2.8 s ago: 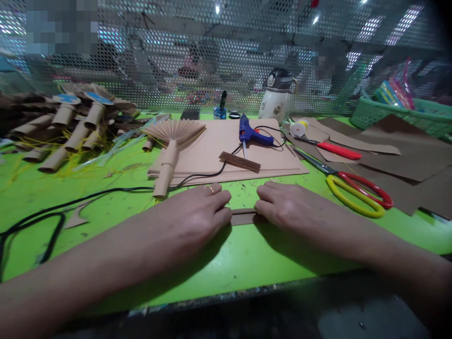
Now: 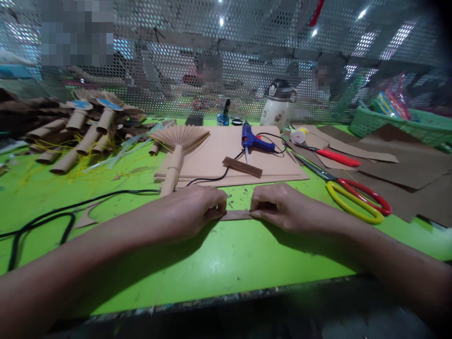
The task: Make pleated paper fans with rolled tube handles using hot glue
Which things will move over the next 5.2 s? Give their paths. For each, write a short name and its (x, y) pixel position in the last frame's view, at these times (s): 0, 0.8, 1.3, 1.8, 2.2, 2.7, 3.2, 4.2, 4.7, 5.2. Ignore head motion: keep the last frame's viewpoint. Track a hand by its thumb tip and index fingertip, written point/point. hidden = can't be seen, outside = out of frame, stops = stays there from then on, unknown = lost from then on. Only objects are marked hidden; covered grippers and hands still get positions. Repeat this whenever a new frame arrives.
left hand: (216, 211)/(218, 217) (213, 212)/(223, 223) (224, 217)/(223, 223) (229, 206)/(226, 210) (236, 212)/(233, 219) (226, 206)/(225, 217) (217, 207)/(216, 213) (240, 216)/(236, 220) (240, 217)/(235, 223) (225, 218)/(225, 227)

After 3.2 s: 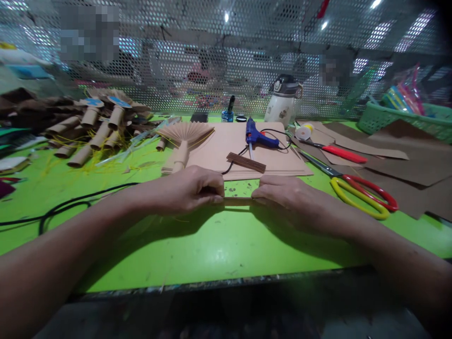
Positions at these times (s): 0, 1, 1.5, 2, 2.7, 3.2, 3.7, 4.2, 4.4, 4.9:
brown pleated paper sheet: (238, 201) (244, 213) (245, 212) (247, 212) (248, 212) (246, 210) (245, 208) (245, 210) (249, 210) (243, 198)
left hand: (221, 199)/(220, 205) (243, 208)/(239, 212) (243, 209)/(238, 215) (228, 210)/(229, 218) (227, 210)/(230, 217) (239, 208)/(234, 210) (236, 206)/(234, 212) (217, 208)/(232, 217) (221, 218)/(237, 221) (240, 193)/(236, 218)
right hand: (267, 202)/(258, 210) (248, 210)/(248, 215) unknown

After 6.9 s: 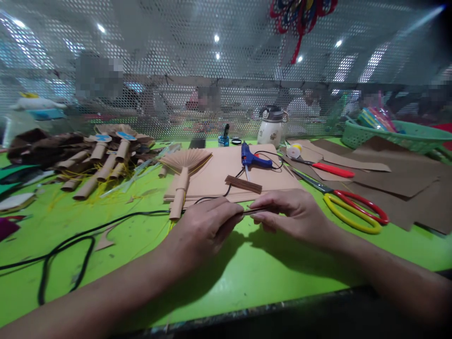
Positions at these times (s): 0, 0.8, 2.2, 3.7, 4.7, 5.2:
brown pleated paper sheet: (249, 212) (246, 204) (246, 205) (238, 203) (235, 208) (233, 209)
left hand: (238, 218)/(243, 214) (232, 212)/(230, 222) (244, 216)/(234, 223) (241, 208)/(239, 222) (240, 211)/(242, 222) (239, 212)/(239, 220)
right hand: (255, 217)/(250, 215) (262, 199)/(265, 208) (260, 189)/(261, 191) (241, 193)/(241, 197) (234, 199)/(241, 212) (233, 207)/(243, 215)

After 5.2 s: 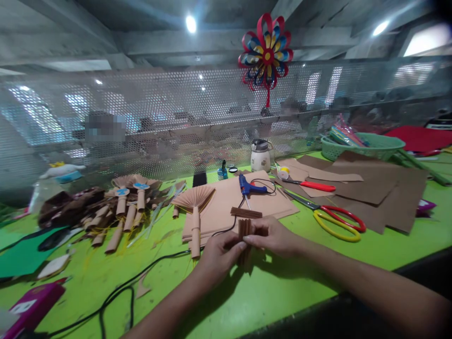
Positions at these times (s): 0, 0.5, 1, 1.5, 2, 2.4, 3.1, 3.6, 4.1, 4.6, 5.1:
brown pleated paper sheet: (244, 241) (241, 234) (240, 233) (242, 235) (239, 235) (236, 235) (250, 251) (246, 243) (238, 229) (252, 221) (255, 230)
left hand: (249, 243)/(250, 249) (234, 227)/(232, 241) (230, 226)/(229, 238) (239, 234)/(226, 243) (232, 227)/(227, 235) (230, 224)/(226, 236) (246, 248)/(243, 242) (240, 230)/(240, 245) (229, 221)/(236, 223) (237, 236)/(248, 233) (242, 251)/(255, 241)
right hand: (244, 240)/(253, 244) (247, 233)/(255, 238) (247, 228)/(256, 238) (249, 222)/(256, 230) (247, 224)/(258, 232) (247, 231)/(252, 230) (247, 226)/(249, 232) (248, 234)/(246, 229) (248, 235)/(244, 229) (255, 217)/(251, 218) (265, 202)/(248, 213)

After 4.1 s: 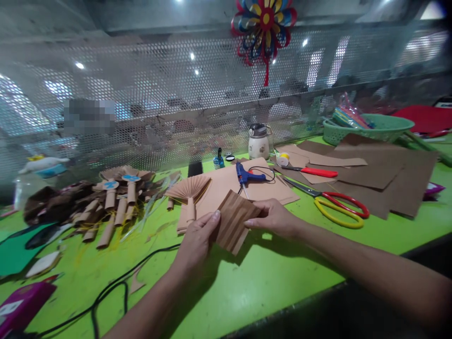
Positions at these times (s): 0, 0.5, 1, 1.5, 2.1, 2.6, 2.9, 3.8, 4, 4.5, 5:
brown pleated paper sheet: (234, 221) (249, 212) (253, 222) (253, 217) (250, 242) (242, 213) (239, 216) (234, 216) (233, 216) (237, 217) (220, 200)
left hand: (224, 213)/(233, 214) (233, 228)/(245, 226) (239, 244)/(252, 234) (251, 249)/(257, 243) (252, 227)/(252, 234) (233, 202)/(239, 200) (230, 206)/(233, 201) (228, 208)/(229, 209) (227, 206)/(231, 208) (230, 207)/(234, 205) (208, 196)/(213, 192)
right hand: (245, 227)/(241, 221) (252, 208)/(248, 209) (263, 192)/(244, 204) (251, 201)/(246, 203) (246, 213)/(241, 208) (245, 219)/(250, 222) (241, 228)/(250, 229) (253, 188)/(260, 200) (265, 179)/(271, 188) (340, 210)/(317, 193) (329, 214)/(312, 191)

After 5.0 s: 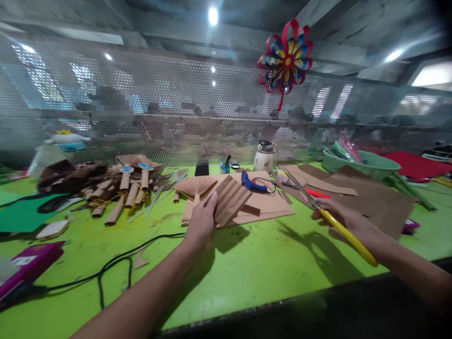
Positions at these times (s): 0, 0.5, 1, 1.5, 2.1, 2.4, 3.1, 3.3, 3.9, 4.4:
brown pleated paper sheet: (229, 199) (209, 189) (215, 189) (215, 189) (214, 190) (215, 190) (214, 192) (213, 193) (221, 195) (224, 201)
scissors with red and yellow handles: (322, 212) (249, 223) (241, 225) (241, 226) (242, 226) (242, 227) (243, 227) (244, 228) (244, 224) (245, 223)
left hand: (220, 193)/(224, 191) (201, 183)/(206, 182) (201, 184)/(207, 182) (201, 185)/(208, 182) (201, 184)/(207, 180) (202, 184)/(207, 180) (203, 186)/(209, 184) (203, 186)/(209, 185) (209, 188)/(215, 188) (217, 192)/(222, 192)
right hand: (320, 227)/(308, 206) (239, 227)/(239, 222) (231, 233)/(232, 219) (232, 235)/(234, 221) (233, 234)/(234, 223) (234, 235)/(236, 227) (235, 232)/(236, 230) (236, 232)/(238, 231) (237, 226)/(235, 227) (238, 224)/(235, 222)

